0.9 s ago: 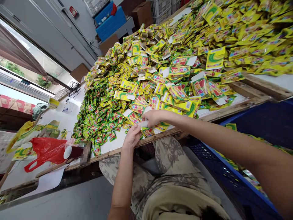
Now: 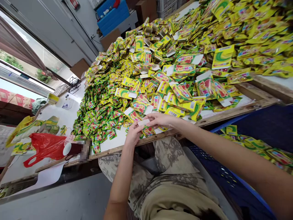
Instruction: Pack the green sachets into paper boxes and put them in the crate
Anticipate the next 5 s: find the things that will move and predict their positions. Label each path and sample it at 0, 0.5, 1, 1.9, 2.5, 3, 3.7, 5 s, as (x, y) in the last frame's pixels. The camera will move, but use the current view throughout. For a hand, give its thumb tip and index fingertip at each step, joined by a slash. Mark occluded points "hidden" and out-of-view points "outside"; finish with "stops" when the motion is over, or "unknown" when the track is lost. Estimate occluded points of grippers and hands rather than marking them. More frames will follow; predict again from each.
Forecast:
yellow paper box: (146, 126) (146, 127) (145, 126) (145, 129) (143, 124) (141, 122) (138, 128) hidden
left hand: (145, 126)/(143, 122) (143, 130)/(143, 126) (143, 127)/(143, 124) (147, 134)/(147, 131) (149, 129)/(143, 123) (146, 124)/(141, 120) (145, 129)/(141, 125) (133, 134)/(131, 133)
right hand: (145, 126)/(144, 122) (148, 129)/(147, 126) (146, 124)/(145, 125) (152, 130)/(147, 130) (147, 125)/(144, 120) (144, 122)/(143, 116) (146, 132)/(143, 125) (197, 150)/(194, 146)

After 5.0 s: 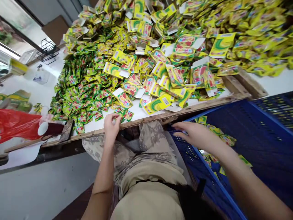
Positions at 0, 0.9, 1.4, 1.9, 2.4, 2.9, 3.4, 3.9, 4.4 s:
yellow paper box: (124, 99) (124, 99) (124, 99) (124, 99) (124, 99) (124, 99) (124, 99) (130, 109) (131, 115)
bunch of green sachets: (129, 116) (129, 114) (125, 120) (128, 121) (126, 122) (126, 122) (137, 117) (143, 98) (133, 102)
left hand: (120, 116)/(119, 115) (107, 107)/(107, 109) (119, 121)/(118, 123) unknown
right hand: (176, 133)/(174, 130) (128, 114)/(131, 112) (125, 118)/(130, 117) (128, 121)/(133, 119) (128, 121)/(132, 119) (129, 120)/(130, 117) (134, 118)/(134, 116) (140, 101)/(142, 99) (134, 103)/(133, 100)

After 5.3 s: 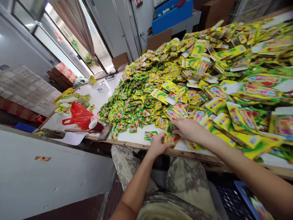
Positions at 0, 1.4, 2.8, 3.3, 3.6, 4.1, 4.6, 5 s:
bunch of green sachets: (171, 128) (169, 130) (169, 130) (170, 131) (169, 130) (172, 129) (173, 129) (187, 139)
left hand: (176, 145)/(171, 139) (173, 142)/(171, 136) (173, 141)/(171, 137) (174, 142)/(171, 138) (173, 143)/(171, 139) (176, 143)/(176, 139) (177, 143)/(177, 139) (177, 148)/(180, 142)
right hand: (174, 130)/(171, 128) (171, 130)/(169, 128) (173, 131)/(172, 130) (174, 130)/(174, 131) (174, 130)/(172, 130) (175, 128)/(175, 128) (178, 130)/(177, 131) (194, 139)/(190, 139)

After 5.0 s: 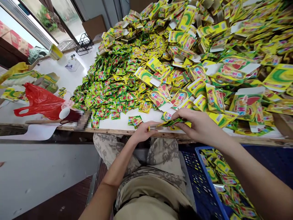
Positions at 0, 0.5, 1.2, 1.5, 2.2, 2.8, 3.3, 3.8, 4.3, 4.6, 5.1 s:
yellow paper box: (155, 128) (152, 123) (152, 124) (152, 124) (151, 123) (150, 124) (149, 124) (151, 125) (151, 123) (150, 124) (151, 126)
bunch of green sachets: (170, 123) (163, 117) (160, 109) (158, 113) (151, 116) (150, 115) (149, 118) (154, 124) (154, 120) (161, 106) (165, 111)
left hand: (159, 131)/(162, 125) (159, 130)/(158, 116) (154, 121)/(152, 116) (156, 123)/(151, 113) (154, 122)/(152, 112) (153, 119)/(152, 113) (155, 125)/(152, 116) (156, 128)/(155, 118) (156, 126)/(155, 119) (155, 125)/(153, 118) (154, 120)/(149, 127)
right hand: (176, 122)/(173, 123) (166, 118)/(168, 119) (160, 111)/(161, 111) (160, 112)/(157, 111) (156, 114)/(151, 114) (155, 114)/(152, 115) (154, 118)/(152, 118) (161, 123)/(159, 127) (156, 120)/(153, 119) (160, 111)/(164, 110) (165, 116)/(167, 114)

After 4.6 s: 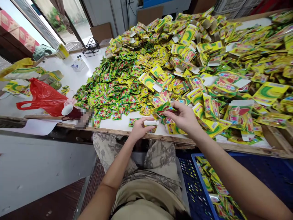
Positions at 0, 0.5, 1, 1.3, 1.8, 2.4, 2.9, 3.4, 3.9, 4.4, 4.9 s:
bunch of green sachets: (163, 109) (166, 115) (160, 120) (160, 119) (158, 114) (155, 119) (154, 120) (157, 120) (154, 118) (153, 118) hidden
left hand: (156, 127)/(153, 121) (155, 122)/(150, 129) (156, 123)/(153, 129) (160, 127)/(157, 127) (159, 129)/(155, 121) (159, 128)/(156, 119) (156, 127)/(155, 118) (158, 128)/(156, 118) (156, 125)/(154, 113) stops
right hand: (161, 114)/(165, 114) (166, 119)/(167, 118) (162, 122)/(160, 114) (160, 123)/(161, 114) (157, 118)/(161, 115) (155, 124)/(155, 119) (154, 125)/(153, 120) (156, 127)/(153, 120) (153, 122)/(159, 119) (153, 122)/(155, 120) (156, 120)/(157, 121)

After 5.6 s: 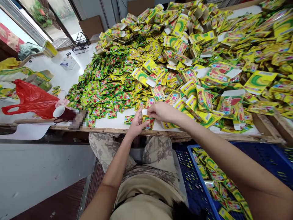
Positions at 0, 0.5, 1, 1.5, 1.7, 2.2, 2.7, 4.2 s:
left hand: (150, 122)/(144, 107) (150, 124)/(150, 119) (150, 124)/(151, 120) (154, 125)/(150, 118) (153, 125)/(150, 117) (154, 123)/(150, 115) (155, 123)/(149, 113) (152, 120)/(152, 114)
right hand: (151, 115)/(150, 118) (152, 118)/(155, 122) (151, 115)/(149, 117) (152, 115)/(152, 119) (149, 116)/(152, 122) (156, 116)/(153, 110) (154, 119)/(154, 111) (155, 112)/(152, 107)

